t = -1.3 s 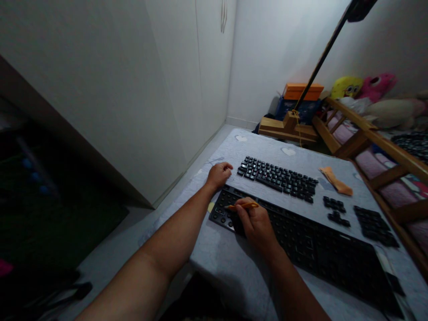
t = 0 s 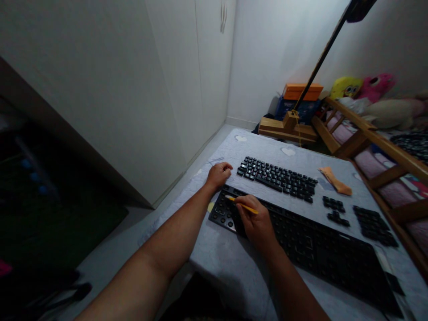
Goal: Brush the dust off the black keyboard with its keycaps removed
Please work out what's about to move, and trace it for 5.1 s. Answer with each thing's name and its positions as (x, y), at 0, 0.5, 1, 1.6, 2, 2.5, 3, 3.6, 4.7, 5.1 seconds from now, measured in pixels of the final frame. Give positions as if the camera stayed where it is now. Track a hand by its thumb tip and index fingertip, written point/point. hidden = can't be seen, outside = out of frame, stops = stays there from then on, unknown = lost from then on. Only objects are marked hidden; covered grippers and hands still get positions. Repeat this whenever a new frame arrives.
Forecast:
small orange-handled paintbrush: (242, 205) (247, 207) (253, 204) (253, 204) (250, 208) (249, 207) (247, 212) (247, 212) (249, 214) (254, 211)
right hand: (238, 204)/(233, 204) (244, 207)/(240, 209) (250, 203)/(245, 205) (249, 202)/(244, 206) (246, 206)/(241, 211) (243, 207)/(238, 210) (242, 211)/(238, 216) (243, 212)/(238, 215) (248, 216)/(244, 219) (251, 209)/(247, 214)

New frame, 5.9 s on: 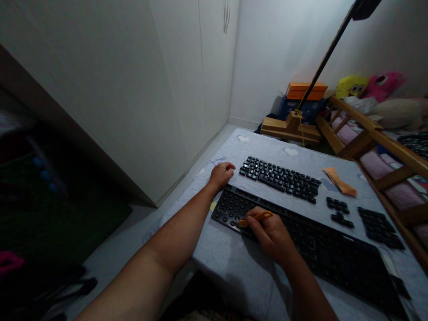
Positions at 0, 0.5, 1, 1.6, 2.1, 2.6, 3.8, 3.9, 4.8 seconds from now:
small orange-handled paintbrush: (254, 219) (255, 220) (254, 220) (251, 218) (247, 221) (245, 219) (253, 219) (251, 218) (270, 208)
left hand: (231, 172)/(235, 170) (231, 172)/(235, 170) (231, 172)/(235, 171) (234, 167)/(235, 171) (230, 163)/(234, 169) (232, 171)/(235, 167) stops
right hand: (249, 216)/(246, 225) (249, 218)/(246, 228) (249, 217)/(245, 226) (246, 216)/(240, 222) (241, 219)/(238, 226) (240, 219)/(235, 225) (249, 218)/(245, 225) (248, 217)/(245, 224) (264, 207)/(259, 209)

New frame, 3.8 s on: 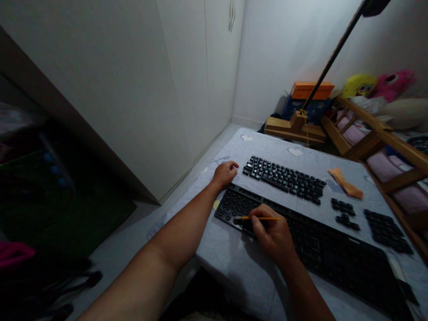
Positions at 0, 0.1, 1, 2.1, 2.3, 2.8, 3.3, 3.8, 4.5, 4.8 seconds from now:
small orange-handled paintbrush: (257, 218) (255, 217) (275, 207) (271, 206) (268, 205) (266, 205) (265, 206) (262, 206) (270, 208) (273, 207)
right hand: (252, 217)/(249, 224) (252, 216)/(248, 222) (268, 206)/(263, 208) (266, 203)/(261, 209) (263, 203)/(258, 206) (262, 204)/(256, 207) (261, 205)/(256, 207) (259, 206)/(254, 206) (267, 207)/(261, 209) (268, 207)/(262, 207)

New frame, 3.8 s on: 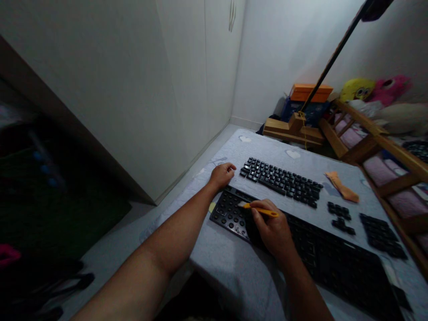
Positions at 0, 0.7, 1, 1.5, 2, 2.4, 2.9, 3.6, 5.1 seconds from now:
small orange-handled paintbrush: (258, 210) (266, 212) (269, 211) (270, 212) (274, 212) (275, 211) (269, 212) (261, 218) (262, 217)
right hand: (255, 209)/(250, 210) (263, 211)/(257, 213) (264, 211)/(258, 211) (266, 211)/(261, 211) (268, 209)/(264, 212) (269, 208)/(264, 212) (263, 210)/(258, 214) (255, 215)/(251, 223) (256, 214)/(251, 219)

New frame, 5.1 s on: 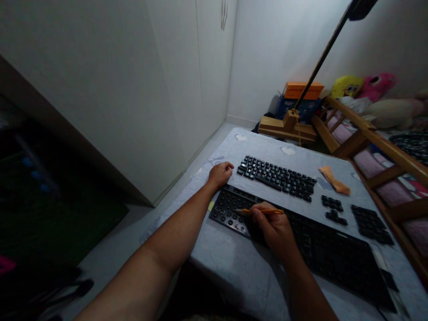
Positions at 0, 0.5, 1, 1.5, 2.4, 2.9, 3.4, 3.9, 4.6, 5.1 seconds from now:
small orange-handled paintbrush: (259, 212) (260, 213) (256, 218) (258, 216) (267, 222) (268, 222) (266, 225) (268, 227) (271, 227) (272, 227)
right hand: (254, 210)/(250, 215) (255, 211)/(250, 217) (251, 216)/(248, 224) (253, 214)/(249, 221) (262, 219)/(256, 226) (263, 220)/(257, 226) (260, 223)/(254, 229) (261, 226)/(257, 233) (266, 228)/(262, 233) (266, 226)/(265, 235)

